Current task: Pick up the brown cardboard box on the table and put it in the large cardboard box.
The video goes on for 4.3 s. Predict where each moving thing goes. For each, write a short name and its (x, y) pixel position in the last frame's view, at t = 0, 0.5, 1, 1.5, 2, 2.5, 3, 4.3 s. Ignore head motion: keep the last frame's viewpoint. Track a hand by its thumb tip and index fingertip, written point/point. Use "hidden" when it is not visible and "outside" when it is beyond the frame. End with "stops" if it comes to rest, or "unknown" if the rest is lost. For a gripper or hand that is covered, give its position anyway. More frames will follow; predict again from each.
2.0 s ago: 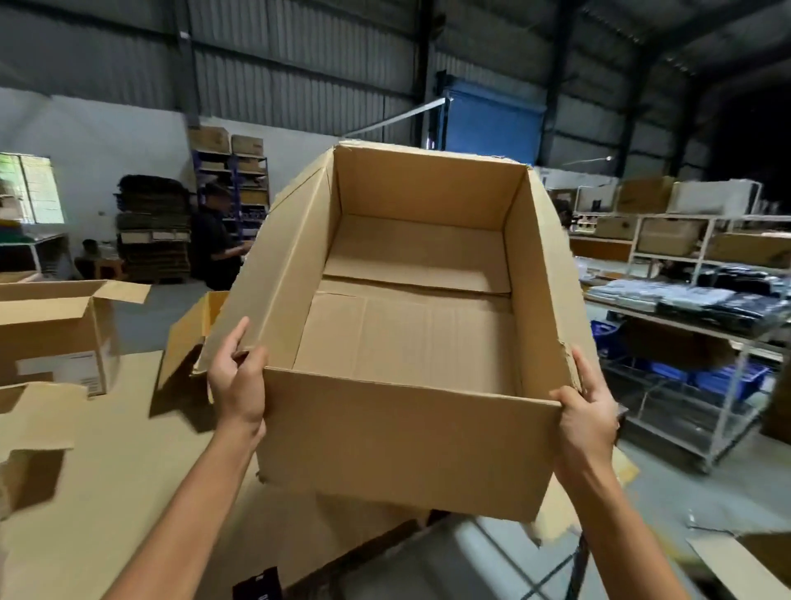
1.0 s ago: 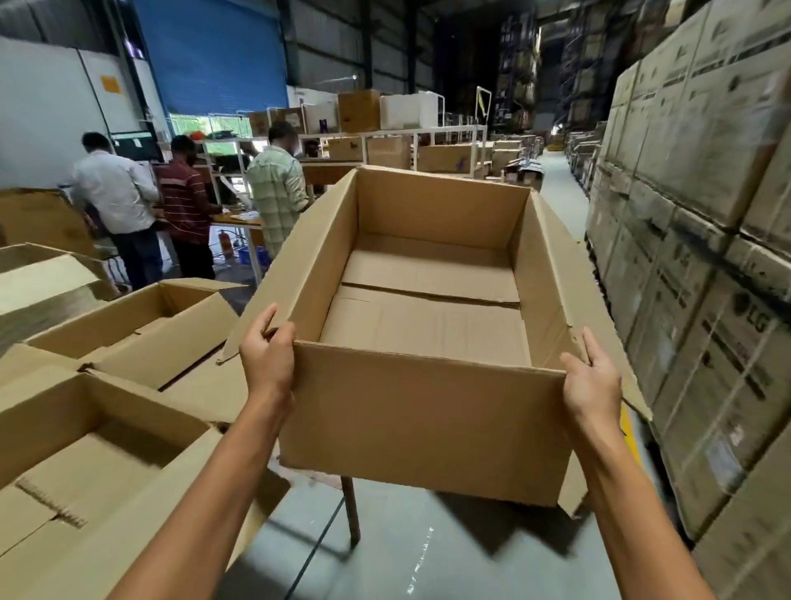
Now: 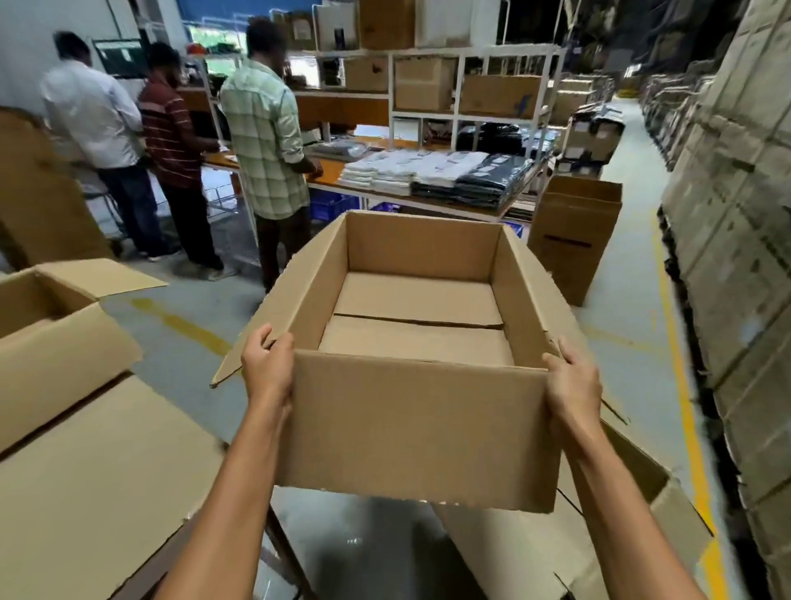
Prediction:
brown cardboard box with a straight bottom seam: (418, 346) (361, 286) (305, 261) (267, 260) (246, 266) (201, 236) (135, 220) outside
left hand: (287, 337)/(276, 326) (270, 295)/(252, 298) (227, 271)/(212, 273) (194, 276)/(176, 277) (175, 286)/(167, 293) (145, 245)/(144, 250) (77, 233)/(82, 236) outside
right hand: (548, 354)/(559, 336) (443, 272)/(447, 263) (372, 242)/(375, 236) (325, 236)/(327, 231) (289, 224)/(285, 225) (238, 205)/(230, 207) (163, 192)/(157, 194) outside

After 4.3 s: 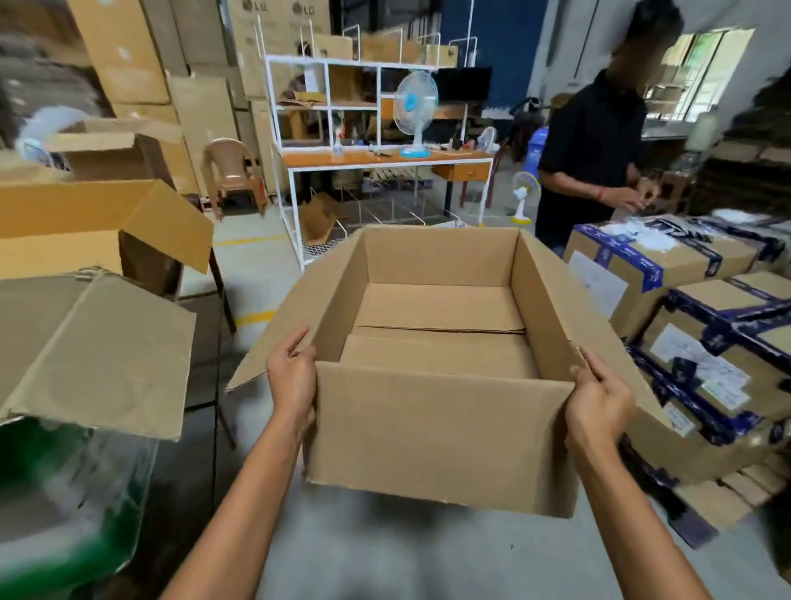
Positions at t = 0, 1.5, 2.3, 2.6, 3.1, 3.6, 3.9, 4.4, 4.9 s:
brown cardboard box with a straight bottom seam: (439, 355) (225, 131) (83, 123) (78, 184) (84, 198) (56, 219) (14, 241) (5, 268) (16, 270)
left hand: (313, 355)/(310, 327) (161, 154)/(139, 133) (21, 138)/outside (34, 200)/(33, 196) (64, 219)/(52, 237) (46, 227)/(2, 227) (46, 263)/outside (63, 297)/outside (62, 297)/(0, 295)
right hand: (578, 368)/(584, 346) (286, 138)/(283, 124) (117, 108)/(108, 103) (92, 165)/(91, 170) (107, 177)/(97, 179) (75, 206)/(51, 205) (59, 235)/(6, 236) (79, 259)/(21, 269) (78, 265)/(23, 271)

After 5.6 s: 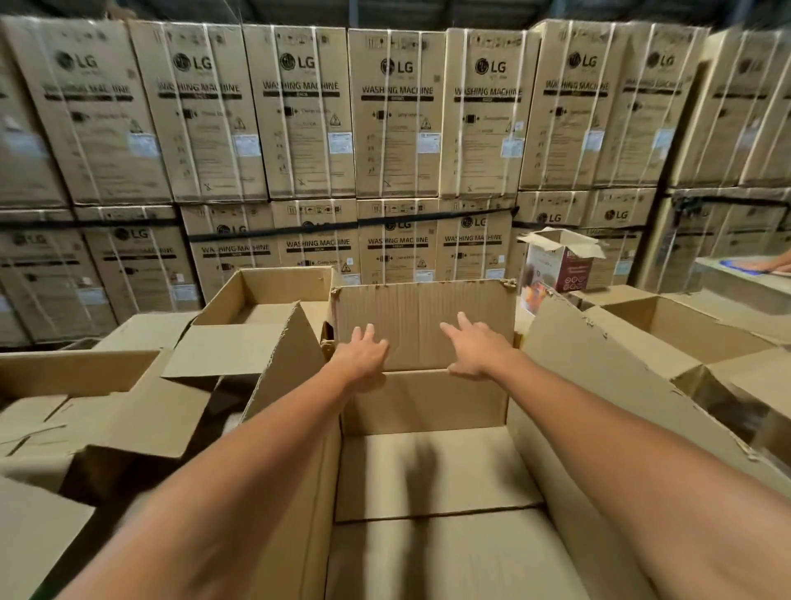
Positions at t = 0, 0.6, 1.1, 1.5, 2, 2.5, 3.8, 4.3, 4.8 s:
left hand: (377, 372)/(381, 341) (402, 393)/(403, 328) outside/(350, 598) unknown
right hand: (451, 365)/(443, 319) (446, 408)/(458, 336) outside/(588, 579) unknown

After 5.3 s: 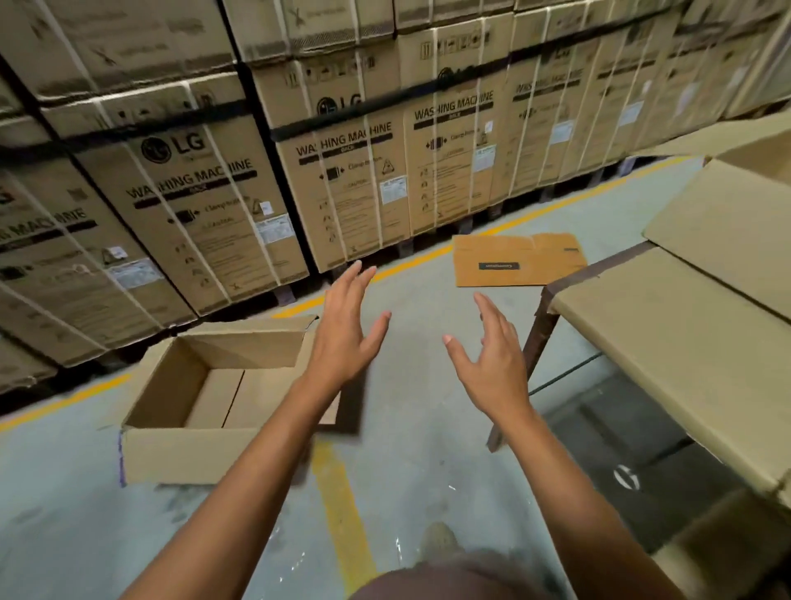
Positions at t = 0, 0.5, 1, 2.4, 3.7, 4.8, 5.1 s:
brown cardboard box with interlocked bottom flaps: (739, 204) (739, 204) (739, 204) (739, 204) outside (646, 151) (561, 156)
left hand: (388, 310)/(375, 271) (455, 165)/(451, 139) (509, 111)/(517, 89) outside (762, 147)/(784, 154) (699, 111)/(737, 99) (644, 117)/(676, 103)
right hand: (448, 334)/(479, 293) (498, 183)/(530, 161) (547, 129)/(580, 109) outside (677, 182)/(671, 201) (544, 125)/(535, 123) (491, 121)/(477, 118)

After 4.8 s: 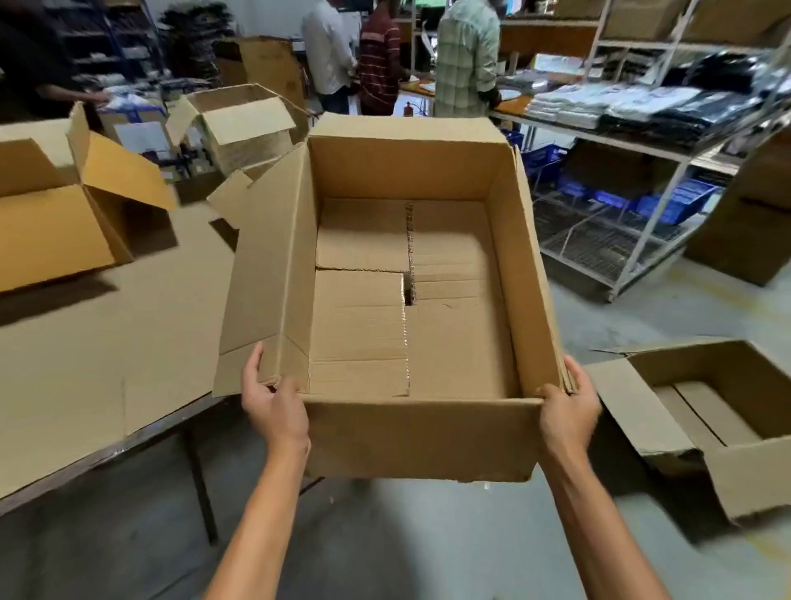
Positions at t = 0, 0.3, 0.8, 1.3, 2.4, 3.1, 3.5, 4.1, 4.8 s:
brown cardboard box with interlocked bottom flaps: (408, 303) (500, 287) (588, 268) (565, 224) (478, 203) (405, 178) (368, 162) (308, 153) (222, 151)
left hand: (292, 384)/(264, 345) (407, 324)/(384, 289) (520, 243)/(511, 220) (510, 196)/(505, 181) (451, 172)/(445, 170) (382, 155)/(377, 154) (349, 142)/(347, 140) (298, 133)/(294, 131) (219, 129)/(213, 125)
right hand: (546, 389)/(562, 356) (649, 378)/(670, 351) (741, 307)/(759, 295) (663, 231)/(669, 223) (532, 154)/(530, 159) (436, 127)/(437, 132) (394, 115)/(392, 117) (327, 108)/(327, 110) (239, 110)/(235, 112)

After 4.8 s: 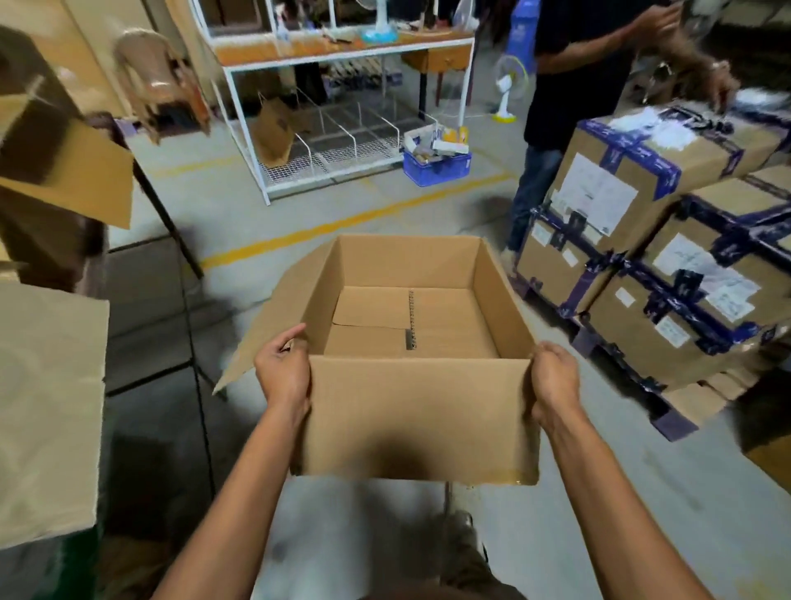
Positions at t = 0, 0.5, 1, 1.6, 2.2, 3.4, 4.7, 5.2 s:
brown cardboard box with interlocked bottom flaps: (412, 350) (359, 143) (201, 2) outside outside outside outside outside
left hand: (301, 344)/(305, 323) (268, 173)/(265, 152) (108, 32)/outside outside outside outside outside outside
right hand: (534, 354)/(529, 341) (448, 149)/(449, 141) (306, 40)/(306, 26) outside outside outside outside outside

